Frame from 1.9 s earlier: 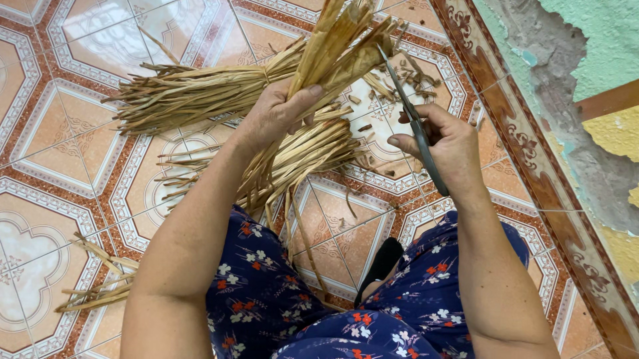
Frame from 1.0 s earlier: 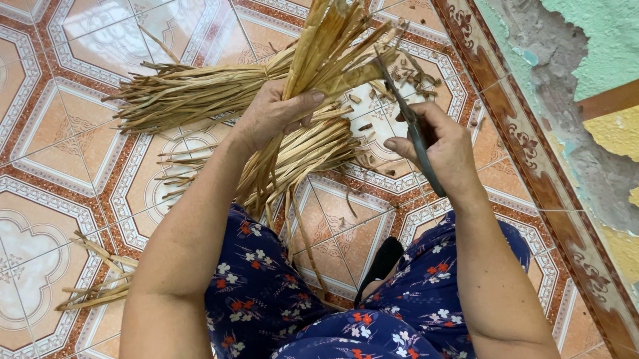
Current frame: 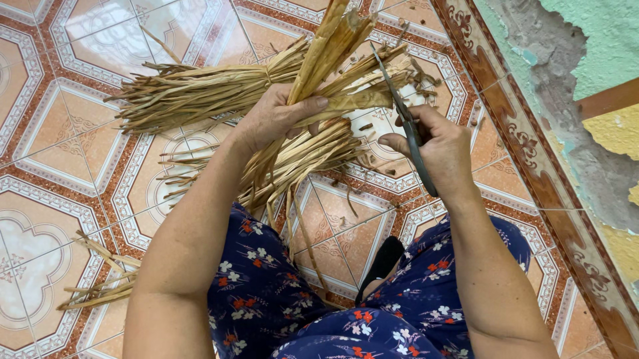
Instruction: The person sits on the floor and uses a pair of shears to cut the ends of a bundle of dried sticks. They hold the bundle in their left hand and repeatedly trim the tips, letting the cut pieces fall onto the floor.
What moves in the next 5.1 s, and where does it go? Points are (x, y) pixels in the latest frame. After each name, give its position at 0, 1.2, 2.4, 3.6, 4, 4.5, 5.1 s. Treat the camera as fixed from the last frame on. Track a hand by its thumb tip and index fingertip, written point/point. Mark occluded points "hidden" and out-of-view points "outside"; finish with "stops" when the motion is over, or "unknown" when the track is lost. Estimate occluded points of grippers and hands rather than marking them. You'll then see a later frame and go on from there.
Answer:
dark-handled metal shears: (405, 118) (408, 123) (420, 118) (412, 116) (423, 108) (413, 117) (410, 122)
left hand: (326, 102)/(325, 113) (335, 113)/(331, 124) (325, 103)/(323, 118) (330, 107)/(327, 118) (329, 104)/(329, 110) (327, 99)/(327, 101) (337, 108)/(325, 117)
right hand: (382, 140)/(400, 121) (379, 138)/(396, 118) (389, 133)/(408, 115) (383, 134)/(403, 122) (393, 121)/(409, 111) (386, 136)/(403, 120) (381, 138)/(401, 126)

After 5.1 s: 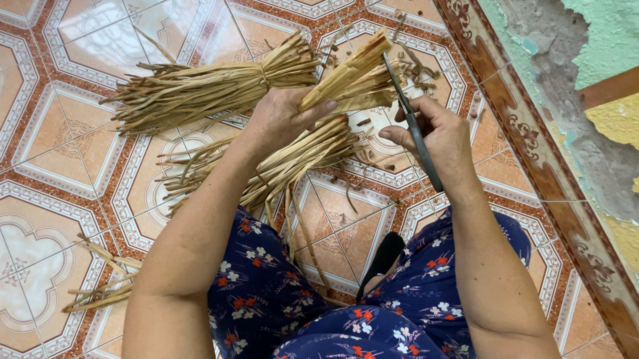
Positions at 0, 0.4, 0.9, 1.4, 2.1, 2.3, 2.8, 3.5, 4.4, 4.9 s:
dark-handled metal shears: (409, 116) (446, 97) (432, 106) (412, 114) (407, 114) (405, 118) (415, 111) (415, 111) (417, 112) (424, 107)
bundle of dried sticks: (298, 112) (295, 109) (284, 101) (284, 98) (284, 101) (284, 100) (283, 101) (289, 105) (293, 111) (287, 102)
left hand: (335, 103)/(323, 113) (330, 118)/(332, 94) (311, 91)/(312, 102) (306, 80)/(308, 101) (317, 92)/(310, 97) (316, 90)/(308, 97) (315, 90)/(309, 96) (320, 95)/(319, 105) (328, 109)/(319, 118) (325, 96)/(319, 107)
right hand: (380, 133)/(400, 120) (416, 101)/(423, 100) (401, 119)/(415, 107) (387, 136)/(406, 120) (381, 137)/(401, 118) (380, 140)/(398, 127) (384, 127)/(402, 112) (389, 133)/(403, 121) (387, 135)/(409, 114) (393, 124)/(411, 106)

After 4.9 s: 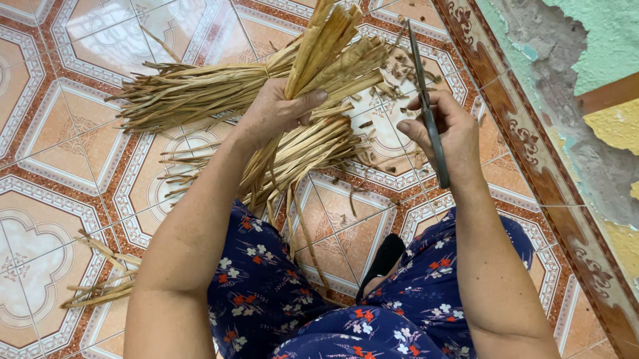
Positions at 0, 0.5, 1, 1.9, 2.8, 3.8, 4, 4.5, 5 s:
dark-handled metal shears: (426, 108) (431, 101) (353, 139) (456, 88) (402, 119) (428, 105) (441, 102) (447, 101) (437, 105)
bundle of dried sticks: (290, 102) (243, 57) (224, 57) (416, 114) (291, 93) (297, 100) (301, 102) (305, 105) (294, 102)
left hand: (327, 96)/(321, 106) (237, 20)/(252, 33) (175, 24)/(195, 13) (360, 107)/(361, 61) (305, 63)/(315, 69) (312, 78)/(320, 100) (318, 91)/(323, 107) (332, 101)/(329, 109) (327, 97)/(325, 87)
right hand: (396, 124)/(413, 106) (411, 108)/(411, 97) (342, 156)/(334, 131) (407, 98)/(423, 74) (378, 139)/(398, 108) (400, 126)/(418, 98) (411, 117)/(428, 90) (416, 114)/(432, 100) (408, 120)/(425, 97)

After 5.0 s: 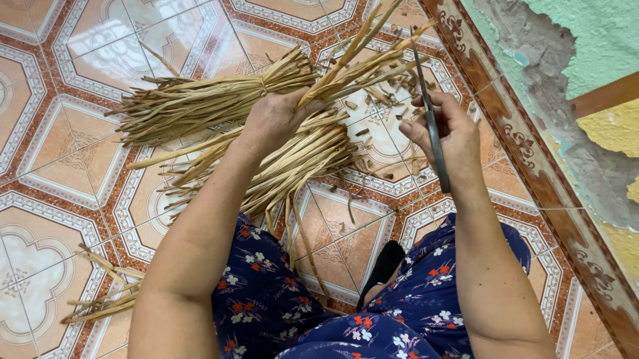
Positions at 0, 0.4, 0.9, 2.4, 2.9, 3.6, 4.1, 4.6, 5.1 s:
dark-handled metal shears: (429, 112) (439, 105) (390, 112) hidden hidden (461, 95) (480, 86) (481, 71) (491, 74)
bundle of dried sticks: (292, 110) (289, 107) (305, 106) hidden (93, 281) (168, 262) (151, 298) stops
bundle of dried sticks: (292, 162) (292, 162) (292, 162) (292, 162) (292, 162) (292, 162) (292, 162) (316, 98) (312, 100)
left hand: (323, 105)/(321, 95) (322, 104)/(318, 94) (322, 57)/(334, 73) unknown
right hand: (402, 126)/(418, 104) (409, 117)/(423, 104) (353, 148)/(374, 106) unknown

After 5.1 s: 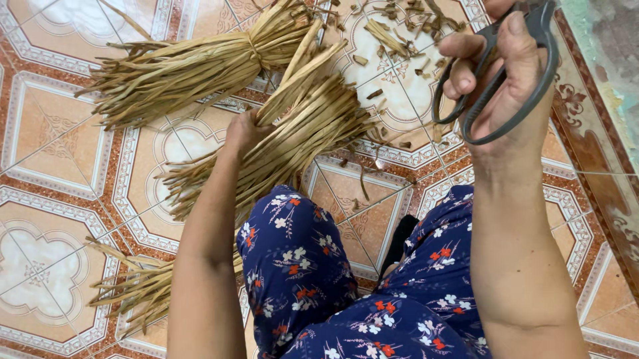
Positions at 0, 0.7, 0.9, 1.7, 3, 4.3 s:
dark-handled metal shears: (501, 58) (489, 38) (512, 51) (497, 68) (504, 66) (451, 80)
bundle of dried sticks: (262, 125) (344, 89) (393, 101) (397, 113) (321, 114) (324, 105)
left hand: (275, 129)/(265, 118) (374, 113)/(370, 95) (403, 158)/(400, 146) (406, 159)/(405, 136) (334, 144)/(340, 116) (348, 134)/(359, 94)
right hand: (517, 29)/(493, 30) (470, 51)/(458, 18) (463, 61)/(486, 11) (439, 81)/(451, 47) (444, 111)/(468, 48) (406, 91)/(440, 48)

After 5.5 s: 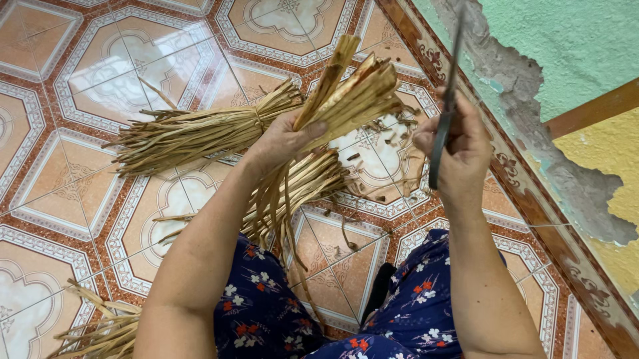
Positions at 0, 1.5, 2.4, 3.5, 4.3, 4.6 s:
dark-handled metal shears: (446, 108) (393, 137) (410, 135) (399, 142) (420, 136) (407, 143)
bundle of dried sticks: (305, 130) (299, 124) (297, 123) (299, 134) (287, 128) (289, 133)
left hand: (328, 125)/(334, 125) (322, 124)/(324, 101) (320, 122)/(322, 111) (325, 135)/(328, 128) (315, 125)/(319, 112) (318, 130)/(323, 111)
right hand: (410, 133)/(434, 96) (376, 163)/(386, 139) (384, 153)/(395, 139) (377, 162)/(393, 138) (391, 147)/(404, 135) (384, 157)/(399, 145)

